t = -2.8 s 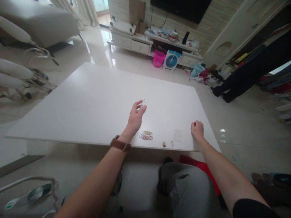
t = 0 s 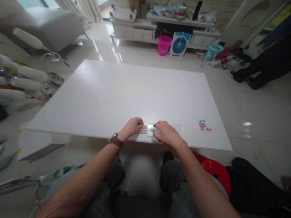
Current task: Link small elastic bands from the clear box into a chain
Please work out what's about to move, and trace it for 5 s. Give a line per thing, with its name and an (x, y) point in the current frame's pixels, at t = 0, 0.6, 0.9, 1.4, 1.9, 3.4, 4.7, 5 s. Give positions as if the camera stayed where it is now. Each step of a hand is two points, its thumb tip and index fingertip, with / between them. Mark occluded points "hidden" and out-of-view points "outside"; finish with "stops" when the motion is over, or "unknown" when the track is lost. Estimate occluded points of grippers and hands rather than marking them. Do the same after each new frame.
left hand: (142, 126)/(143, 127) (137, 123)/(140, 124) (137, 124)/(140, 125) (140, 124)/(142, 126) (133, 128)/(135, 130) (135, 128)/(138, 129) (141, 127)/(142, 127) (138, 127)/(139, 128)
right hand: (155, 133)/(153, 128) (155, 133)/(153, 129) (154, 133)/(153, 129) (154, 133)/(153, 129) (154, 134)/(152, 129) (152, 125)/(150, 125) (148, 125)/(147, 127) (154, 125)/(153, 127)

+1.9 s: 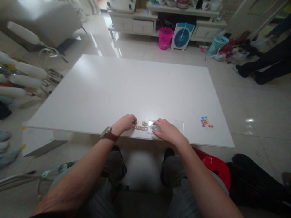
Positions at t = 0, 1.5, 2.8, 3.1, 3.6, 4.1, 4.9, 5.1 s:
left hand: (133, 125)/(135, 126) (135, 125)/(138, 126) (141, 124)/(142, 123) (139, 124)/(139, 125) (138, 126)/(140, 127) (139, 130)/(142, 128) (146, 125)/(148, 126) (144, 125)/(147, 125)
right hand: (154, 131)/(153, 126) (153, 122)/(151, 122) (148, 122)/(147, 124) (154, 121)/(154, 124) (154, 122)/(153, 122) (153, 122)/(152, 123) stops

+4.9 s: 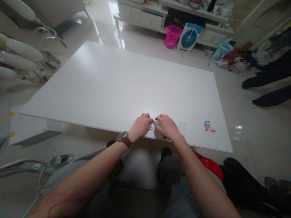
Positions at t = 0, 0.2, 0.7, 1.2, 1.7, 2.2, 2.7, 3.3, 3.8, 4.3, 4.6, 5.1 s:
left hand: (150, 124)/(152, 125) (149, 124)/(151, 124) (149, 125)/(151, 121) (150, 124)/(149, 123) (154, 120)/(155, 121) (151, 120)/(154, 121) (143, 123)/(146, 124) (144, 121)/(147, 120) (136, 114)/(138, 113) (136, 118)/(140, 119) (141, 124)/(144, 122) (141, 121)/(143, 123)
right hand: (158, 124)/(155, 121) (158, 123)/(156, 122) (158, 123)/(157, 122) (161, 125)/(160, 123) (163, 124)/(161, 123) (159, 120)/(159, 123) (161, 121)/(161, 124) (164, 122)/(163, 123) (164, 122)/(162, 122) (165, 126)/(162, 124) (164, 125)/(161, 124) (162, 125)/(161, 124)

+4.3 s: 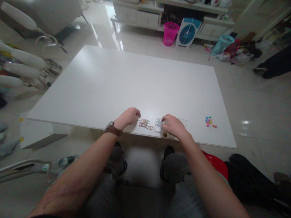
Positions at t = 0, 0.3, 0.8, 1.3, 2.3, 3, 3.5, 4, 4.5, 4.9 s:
left hand: (136, 118)/(140, 118) (141, 123)/(144, 121) (141, 120)/(143, 122) (140, 118)/(142, 118) (139, 116)/(141, 117) (143, 116)/(144, 116) (143, 119)/(143, 121) (143, 122)/(144, 123) (144, 115)/(145, 117) (142, 116)/(144, 117)
right hand: (165, 123)/(162, 122) (164, 123)/(161, 122) (162, 123)/(161, 122) (161, 123)/(161, 122) (161, 124)/(161, 122) (161, 123)/(160, 122) (162, 123)/(161, 122) (161, 124)/(160, 122) (157, 123)/(156, 123) (153, 126)/(152, 126)

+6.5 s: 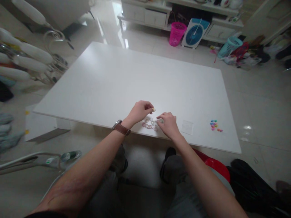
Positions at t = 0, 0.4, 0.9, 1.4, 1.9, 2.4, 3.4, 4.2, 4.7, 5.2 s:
yellow elastic bands: (154, 110) (153, 109) (152, 111) (153, 114) (156, 114) (157, 114) (156, 112) (160, 117) (164, 126) hidden
left hand: (154, 110)/(154, 111) (153, 109)/(154, 110) (151, 111)/(153, 112) (152, 114)/(154, 115) (156, 115)/(157, 115) (158, 116)/(159, 116) (155, 113)/(155, 114) (159, 120)/(161, 118) (156, 115)/(157, 114) (152, 115)/(155, 115)
right hand: (158, 120)/(156, 119) (154, 123)/(153, 123) (155, 123)/(154, 124) (157, 117)/(157, 117) (157, 114)/(159, 113) (157, 114)/(158, 115) (159, 113)/(157, 113) (160, 116)/(161, 117) (166, 126)/(164, 126) (162, 127)/(162, 128)

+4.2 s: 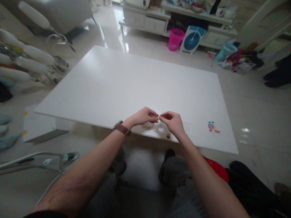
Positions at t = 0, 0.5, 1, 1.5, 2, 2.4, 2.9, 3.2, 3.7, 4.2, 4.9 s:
yellow elastic bands: (159, 117) (163, 127) hidden hidden hidden (161, 127) stops
pink elastic band: (154, 129) (154, 129) (154, 129) (154, 129) (158, 123) (162, 117) (159, 115) (159, 116) (162, 115) stops
left hand: (158, 120)/(160, 119) (155, 116)/(156, 115) (151, 116)/(154, 115) (149, 125)/(151, 126) (151, 124)/(151, 127) (152, 115)/(153, 116) (159, 117)/(159, 115) (160, 117)/(160, 115) (141, 118)/(142, 117) (141, 122)/(141, 122) (145, 120)/(146, 121)
right hand: (159, 117)/(160, 117) (164, 126)/(162, 126) (161, 127)/(161, 129) (160, 127)/(159, 127) (157, 127)/(156, 128) (162, 118)/(161, 119) (158, 116)/(158, 116) (159, 115)/(159, 117) (163, 114)/(163, 115) stops

